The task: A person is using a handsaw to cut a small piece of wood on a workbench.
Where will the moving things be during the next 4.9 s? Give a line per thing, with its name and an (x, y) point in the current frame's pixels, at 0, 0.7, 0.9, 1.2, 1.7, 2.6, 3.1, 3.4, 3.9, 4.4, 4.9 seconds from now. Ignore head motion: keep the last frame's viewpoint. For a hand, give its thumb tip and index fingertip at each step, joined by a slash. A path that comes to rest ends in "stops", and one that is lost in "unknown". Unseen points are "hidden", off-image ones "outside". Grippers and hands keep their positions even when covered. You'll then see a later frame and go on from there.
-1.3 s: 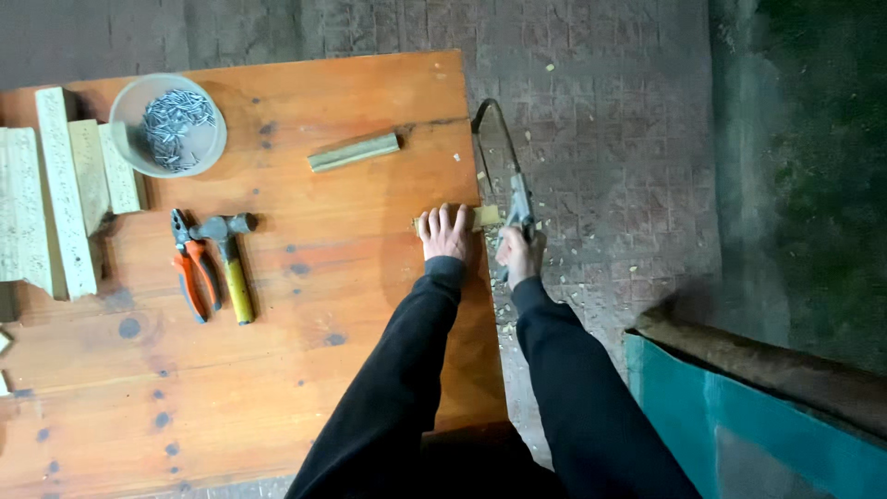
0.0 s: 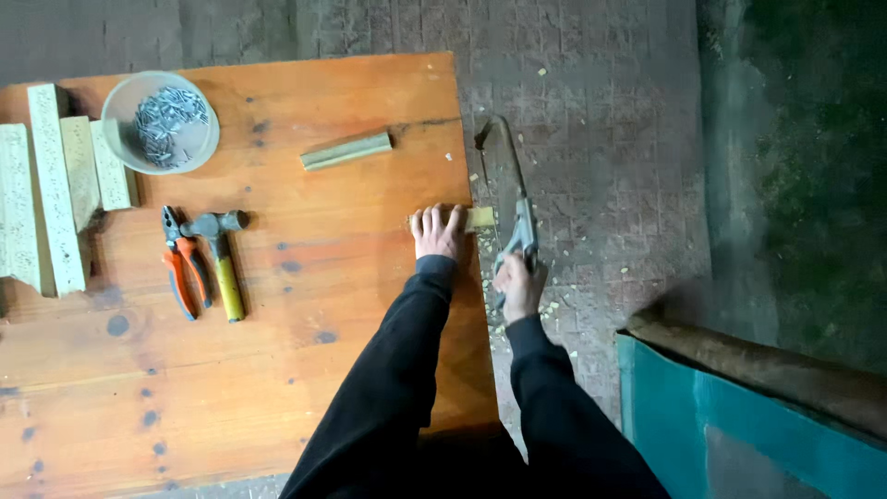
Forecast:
metal hacksaw with grey handle: (521, 205) (533, 201) (544, 203) (514, 206) (519, 230) (513, 224) (502, 189) (515, 223) (502, 181) (519, 234) (509, 214)
right hand: (503, 252)/(505, 275) (522, 232)/(525, 260) (534, 230)/(536, 255) (500, 270)/(502, 295) (507, 295)/(510, 323) (504, 288)/(503, 301) (488, 247)/(489, 271) (504, 288)/(504, 308) (486, 232)/(492, 252) (506, 301)/(509, 323) (497, 272)/(498, 299)

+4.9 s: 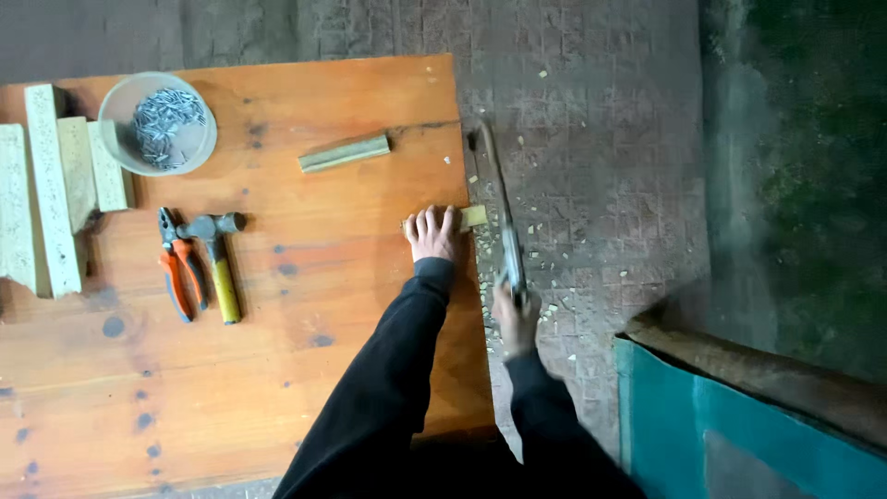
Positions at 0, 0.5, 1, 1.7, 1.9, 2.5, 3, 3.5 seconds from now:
metal hacksaw with grey handle: (506, 220) (503, 184) (514, 208) (513, 212) (503, 183) (513, 203) (510, 210) (507, 183)
right hand: (494, 279)/(494, 306) (487, 232)/(496, 252) (499, 260)/(498, 281) (497, 273)/(497, 291) (489, 228)/(492, 248) (500, 249)/(500, 269) (493, 267)/(496, 287) (495, 220)/(495, 239)

